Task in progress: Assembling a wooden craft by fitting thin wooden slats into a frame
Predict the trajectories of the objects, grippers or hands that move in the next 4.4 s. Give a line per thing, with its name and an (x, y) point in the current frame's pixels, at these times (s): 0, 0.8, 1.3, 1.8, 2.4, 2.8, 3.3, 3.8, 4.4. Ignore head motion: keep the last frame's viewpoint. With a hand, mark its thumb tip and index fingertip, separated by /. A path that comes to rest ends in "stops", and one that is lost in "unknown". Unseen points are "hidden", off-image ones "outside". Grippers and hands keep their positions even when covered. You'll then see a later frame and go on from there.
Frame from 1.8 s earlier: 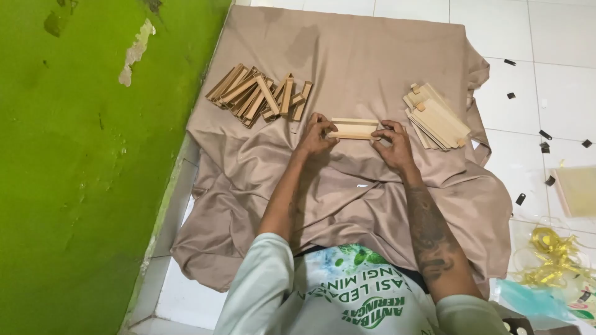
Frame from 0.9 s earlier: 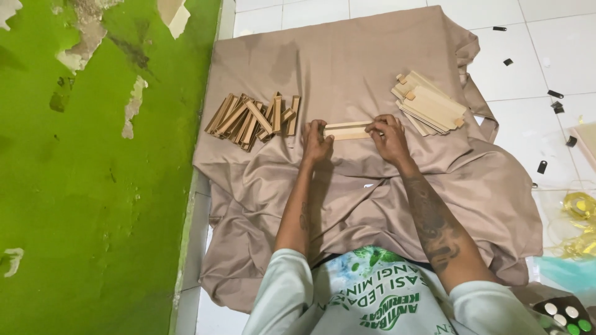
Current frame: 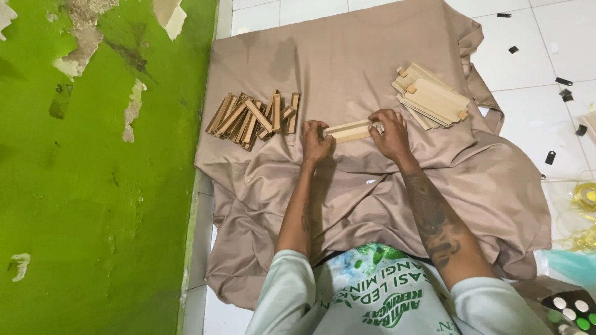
left hand: (328, 137)/(325, 128) (328, 139)/(329, 136) (339, 147)/(334, 140) (338, 145)/(333, 140) (334, 137)/(336, 132) (335, 139)/(337, 132) stops
right hand: (371, 130)/(369, 119) (374, 134)/(367, 134) (366, 134)/(370, 134) (367, 135)/(366, 129) (371, 135)/(368, 123) (372, 133)/(370, 129) (368, 132)/(370, 116) (370, 141)/(369, 122) (366, 130)/(361, 125)

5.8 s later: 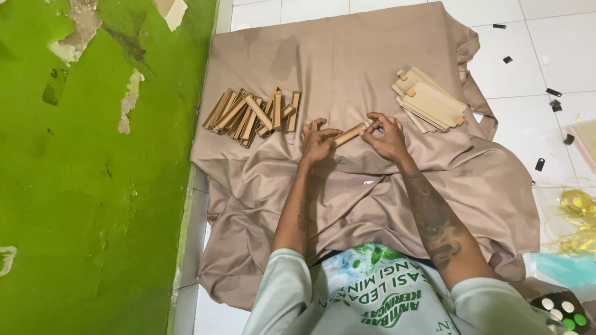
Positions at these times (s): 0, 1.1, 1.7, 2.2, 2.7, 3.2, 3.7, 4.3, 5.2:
slim brown cardboard box: (347, 136) (344, 140) (347, 136) (347, 135) (341, 127) (274, 106) (268, 110) stops
tan creased cardboard box blank: (436, 102) (436, 102) (436, 102) (436, 102) (436, 102) (436, 102) (436, 102) (433, 98) (358, 121)
left hand: (334, 142)/(341, 132) (347, 147)/(342, 136) (341, 143)/(337, 131) (331, 139)/(328, 133) (326, 136)/(323, 133) (292, 123)/(278, 111) (344, 131)/(331, 116) (342, 133)/(327, 118) (338, 140)/(340, 126)
right hand: (362, 136)/(367, 116) (359, 137)/(362, 123) (360, 140)/(359, 130) (366, 138)/(365, 129) (365, 142)/(365, 121) (366, 142)/(365, 128) (374, 134)/(372, 121) (435, 123)/(436, 117) (368, 137)/(368, 126)

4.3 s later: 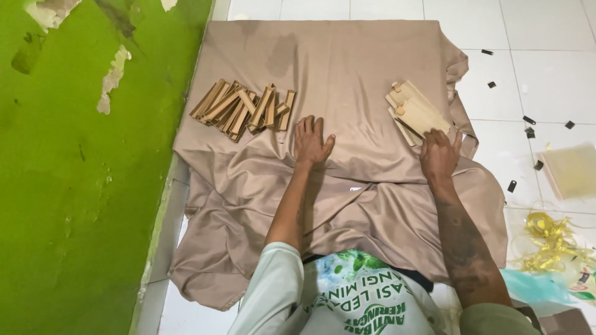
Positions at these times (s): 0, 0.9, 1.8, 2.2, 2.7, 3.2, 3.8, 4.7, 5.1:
tan creased cardboard box blank: (425, 114) (351, 127) (354, 128) (353, 128) (354, 128) (353, 127) (351, 127) (352, 135) (365, 122)
left hand: (334, 138)/(321, 121) (330, 144)/(333, 130) (332, 136)/(325, 131) (330, 137)/(328, 130) (334, 142)/(331, 134) (334, 131)/(326, 135) (336, 131)/(326, 125) (338, 134)/(322, 129) (348, 140)/(327, 136)
right hand: (424, 138)/(425, 133) (360, 144)/(361, 134) (373, 140)/(373, 137) (376, 134)/(375, 130) (373, 141)/(371, 136) (370, 135)/(374, 134) (372, 134)/(375, 128) (369, 143)/(370, 139) (371, 138)/(376, 120)

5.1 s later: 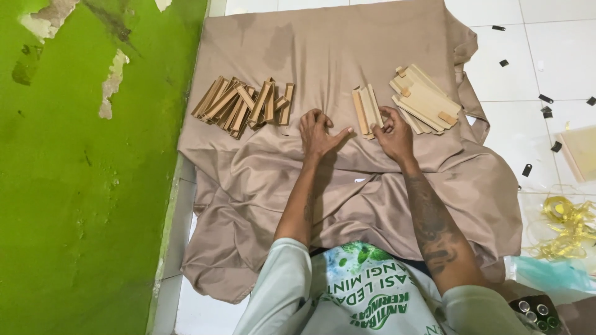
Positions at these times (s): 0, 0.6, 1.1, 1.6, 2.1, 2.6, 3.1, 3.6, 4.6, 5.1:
tan creased cardboard box blank: (367, 111) (358, 124) (356, 124) stops
left hand: (351, 131)/(328, 128) (332, 129)/(336, 122) (334, 129)/(334, 121) (333, 128)/(339, 120) (345, 130)/(337, 117) (338, 132)/(336, 123) (340, 132)/(337, 129) (340, 131)/(347, 126) (338, 136)/(333, 121) (333, 137)/(331, 128)
right hand: (374, 127)/(378, 108) (373, 137)/(373, 113) (370, 130)/(370, 125) (374, 126)/(376, 121) (358, 127)/(383, 116) (378, 130)/(373, 121) (372, 130)/(370, 126) (371, 136)/(358, 130) (373, 135)/(376, 121) (372, 132)/(374, 127)

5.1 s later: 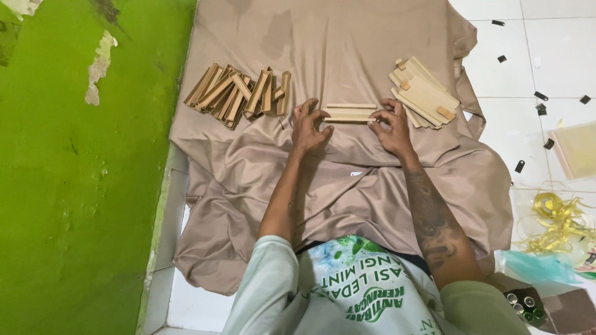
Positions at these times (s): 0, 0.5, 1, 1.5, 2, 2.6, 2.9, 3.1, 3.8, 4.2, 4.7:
tan creased cardboard box blank: (350, 114) (349, 115) (349, 118) (348, 117) (348, 119) (350, 127) stops
left hand: (330, 128)/(328, 118) (333, 122)/(324, 122) (329, 124)/(320, 123) (330, 122)/(316, 114) (324, 121)/(319, 106) (329, 119)/(321, 126) (329, 130)/(325, 113) (330, 129)/(322, 105) (321, 120)/(326, 117) (323, 125)/(335, 116) (335, 129)/(337, 113)
right hand: (369, 123)/(371, 118) (368, 125)/(372, 117) (369, 122)/(376, 122) (352, 123)/(375, 123) (370, 121)/(376, 112) (370, 114)/(373, 126) (363, 130)/(371, 115) (365, 128)/(370, 111) (374, 123)/(366, 117) (373, 132)/(359, 120) (356, 132)/(356, 115)

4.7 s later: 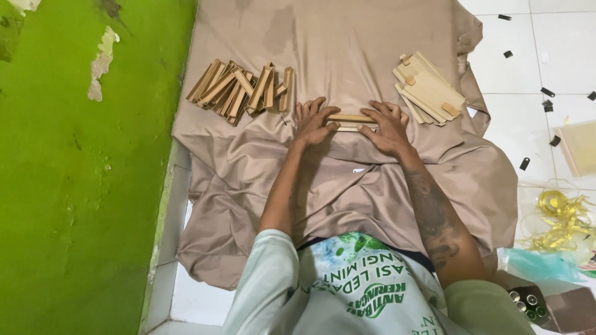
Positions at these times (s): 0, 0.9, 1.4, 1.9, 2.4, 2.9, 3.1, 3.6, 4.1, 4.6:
tan creased cardboard box blank: (349, 123) (352, 128) (352, 127) (350, 128) (351, 127) (351, 128) (353, 119) (351, 107) stops
left hand: (338, 127)/(340, 111) (335, 127)/(335, 119) (339, 122)/(338, 111) (336, 124)/(334, 118) (342, 121)/(342, 111) (330, 123)/(335, 116) (331, 118)/(336, 115) (330, 119)/(333, 108) (334, 110)/(323, 103) (333, 118)/(320, 102)
right hand: (359, 130)/(359, 113) (369, 132)/(363, 123) (362, 129)/(358, 117) (358, 126)/(369, 127) (359, 125)/(370, 114) (374, 132)/(366, 127) (377, 122)/(368, 114) (370, 120)/(372, 116) (366, 112)/(377, 111) (367, 119)/(373, 107)

